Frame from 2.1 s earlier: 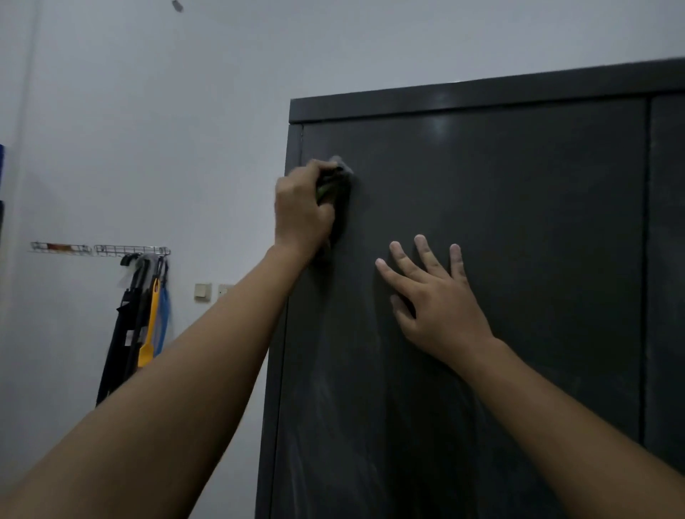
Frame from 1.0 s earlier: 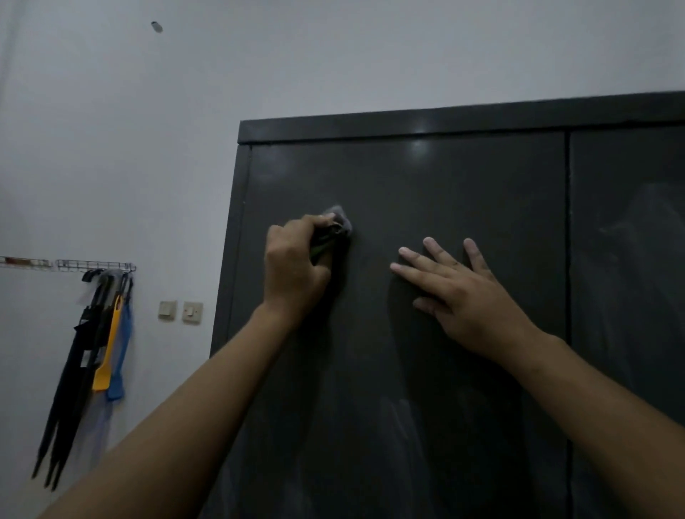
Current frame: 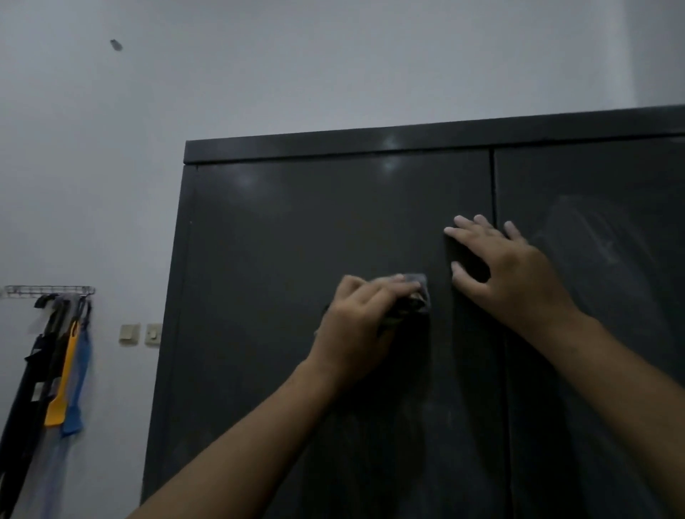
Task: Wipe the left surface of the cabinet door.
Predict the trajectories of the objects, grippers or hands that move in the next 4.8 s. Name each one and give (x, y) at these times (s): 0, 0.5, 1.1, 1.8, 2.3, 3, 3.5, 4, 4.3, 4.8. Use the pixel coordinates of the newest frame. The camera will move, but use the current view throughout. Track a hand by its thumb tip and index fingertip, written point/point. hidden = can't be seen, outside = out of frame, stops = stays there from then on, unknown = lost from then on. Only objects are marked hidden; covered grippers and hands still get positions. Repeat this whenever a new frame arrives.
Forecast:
grey and green cleaning cloth: (402, 302) (395, 206) (470, 290) (456, 342) (432, 362) (387, 417) (287, 418) (197, 470) (195, 376) outside
left hand: (399, 320)/(412, 286) (382, 229)/(393, 183) (455, 294)/(488, 259) (442, 337)/(495, 323) (418, 413)/(408, 322) (224, 380)/(213, 335) (188, 388)/(197, 348) (172, 377)/(155, 342) (145, 395)/(161, 379) (147, 418)/(157, 383)
right hand: (455, 270)/(448, 229) (497, 246)/(473, 220) (548, 245)/(511, 224) (529, 269)/(499, 234) (412, 369)/(414, 307) (385, 434)/(362, 396) (303, 432)/(272, 406) (197, 492)/(161, 475) (205, 395)/(181, 370) outside

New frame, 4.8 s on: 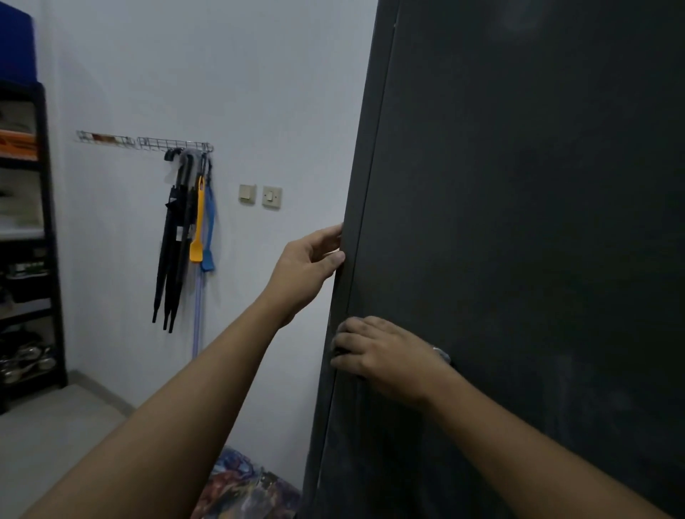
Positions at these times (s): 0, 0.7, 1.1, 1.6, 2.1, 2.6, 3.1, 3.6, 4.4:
grey and green cleaning cloth: (359, 345) (503, 286) (538, 354) outside outside outside (636, 349) (518, 331) (401, 291)
left hand: (338, 253)/(348, 222) (381, 244)/(342, 207) (468, 255)/(468, 201) (565, 278)/(586, 225) (621, 299)/(652, 244) (610, 299)/(648, 252) (572, 268)/(607, 215) (422, 274)/(448, 222) (331, 317)/(341, 282)
right hand: (359, 365)/(326, 351) (508, 299)/(474, 294) (541, 375)/(513, 369) outside/(680, 322) outside outside (655, 366)/(606, 359) (525, 373)/(505, 311) (406, 297)/(390, 285)

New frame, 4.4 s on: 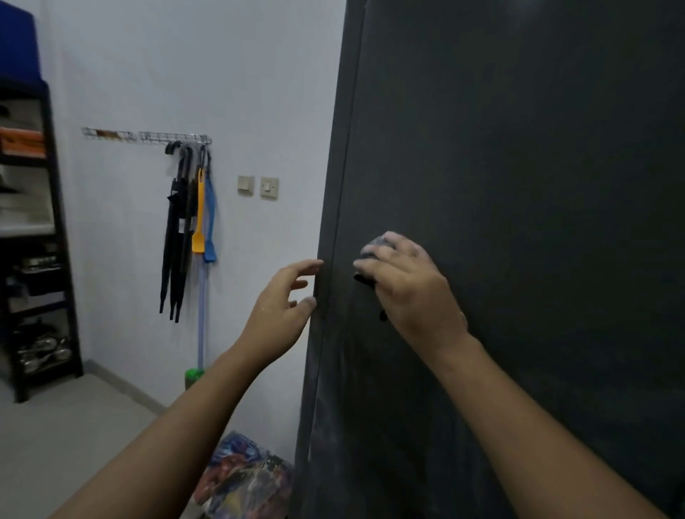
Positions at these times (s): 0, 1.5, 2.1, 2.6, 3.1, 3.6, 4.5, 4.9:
grey and green cleaning cloth: (376, 268) (331, 356) (398, 316) (580, 413) (677, 394) (448, 227) (680, 199) outside
left hand: (313, 295)/(321, 261) (333, 343)/(305, 322) (406, 327)/(395, 297) (583, 429)/(608, 406) outside (443, 191)/(430, 177) (675, 211)/outside outside
right hand: (380, 272)/(366, 262) (348, 338)/(323, 342) (466, 288)/(439, 271) (640, 275)/(600, 253) outside outside/(675, 262) outside outside

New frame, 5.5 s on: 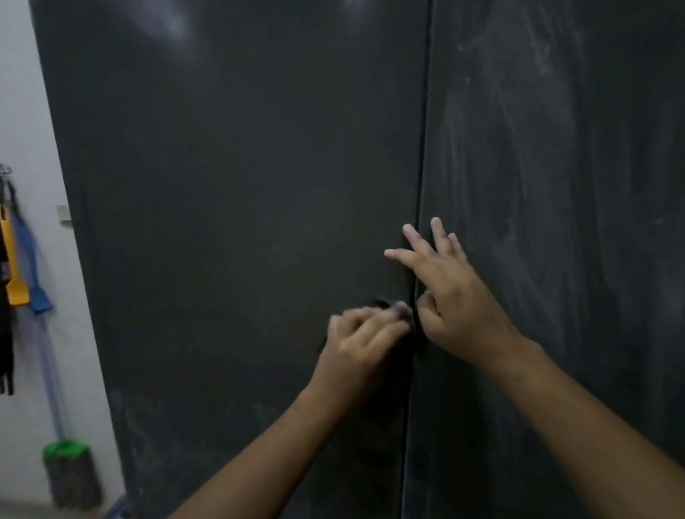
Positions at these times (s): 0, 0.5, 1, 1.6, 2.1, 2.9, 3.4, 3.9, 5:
grey and green cleaning cloth: (383, 321) (280, 337) (232, 351) (126, 347) (131, 443) (137, 417) (198, 422) (246, 401) (349, 330)
left hand: (396, 337)/(402, 323) (279, 351)/(298, 337) (230, 365)/(239, 337) (122, 369)/(121, 330) (120, 457)/(129, 422) (140, 422)/(136, 401) (202, 428)/(203, 406) (255, 415)/(250, 386) (355, 345)/(360, 322)
right hand: (432, 295)/(390, 250) (367, 344)/(332, 304) (299, 352)/(281, 301) (216, 387)/(191, 347) (207, 394)/(182, 348) (209, 397)/(180, 350) (241, 380)/(213, 353) (320, 361)/(302, 332) (402, 352)/(403, 302)

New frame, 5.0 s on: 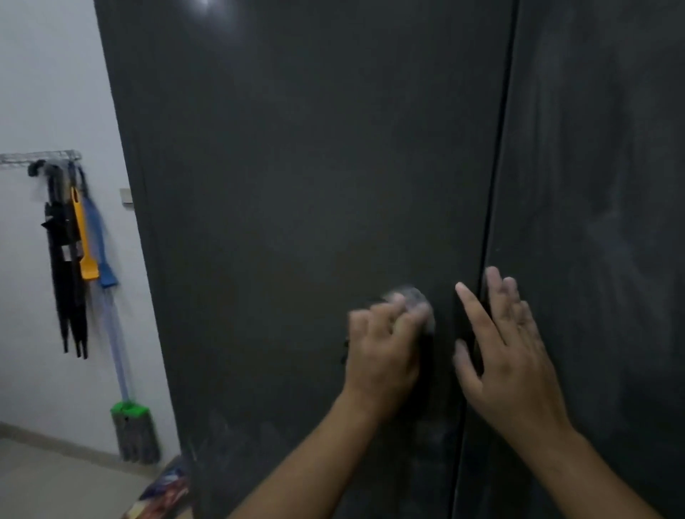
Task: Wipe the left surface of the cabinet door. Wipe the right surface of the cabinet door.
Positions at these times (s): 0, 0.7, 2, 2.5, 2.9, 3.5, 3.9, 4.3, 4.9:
grey and green cleaning cloth: (405, 315) (447, 339) (538, 93) (547, 123) (555, 123) outside (554, 84) outside outside
left hand: (411, 331)/(418, 306) (462, 365)/(486, 349) (551, 72)/outside (507, 63)/(520, 59) (483, 53)/(516, 15) (480, 54)/outside (480, 57)/outside (486, 59)/outside outside
right hand: (464, 341)/(468, 286) (531, 313)/(508, 262) (501, 161)/(547, 61) (561, 111)/(539, 70) (532, 156)/(522, 94) outside (555, 102)/(524, 73) outside outside

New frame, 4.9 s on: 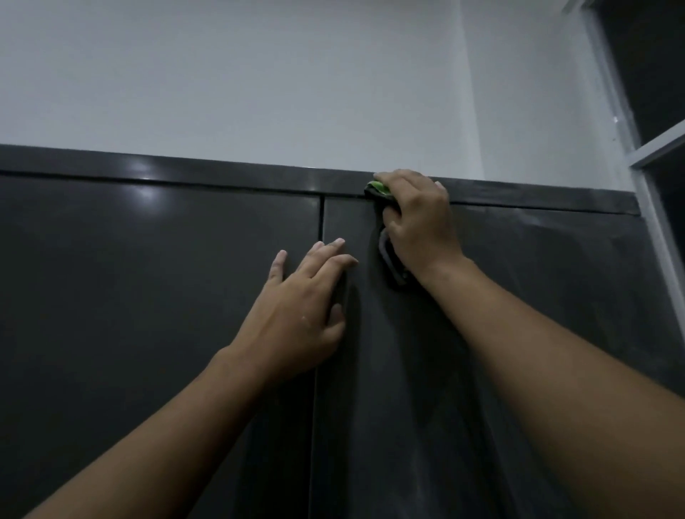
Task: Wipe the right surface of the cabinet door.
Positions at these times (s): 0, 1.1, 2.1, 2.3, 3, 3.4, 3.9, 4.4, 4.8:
grey and green cleaning cloth: (386, 212) (415, 197) (611, 213) (609, 220) (610, 232) (514, 316) (488, 271) (482, 272) (419, 333)
left hand: (342, 307)/(355, 254) (382, 300)/(388, 238) (510, 283)/(503, 228) (511, 285)/(501, 236) (487, 280)/(494, 248) (466, 265)/(469, 230) (397, 301)/(408, 254) (368, 334)/(386, 273) (379, 318)/(386, 259)
right hand: (394, 208)/(377, 176) (420, 191)/(405, 162) (619, 201)/(601, 176) (617, 209)/(602, 183) (617, 218)/(605, 190) (520, 327)/(490, 307) (488, 274)/(475, 235) (486, 274)/(486, 224) (431, 360)/(396, 316)

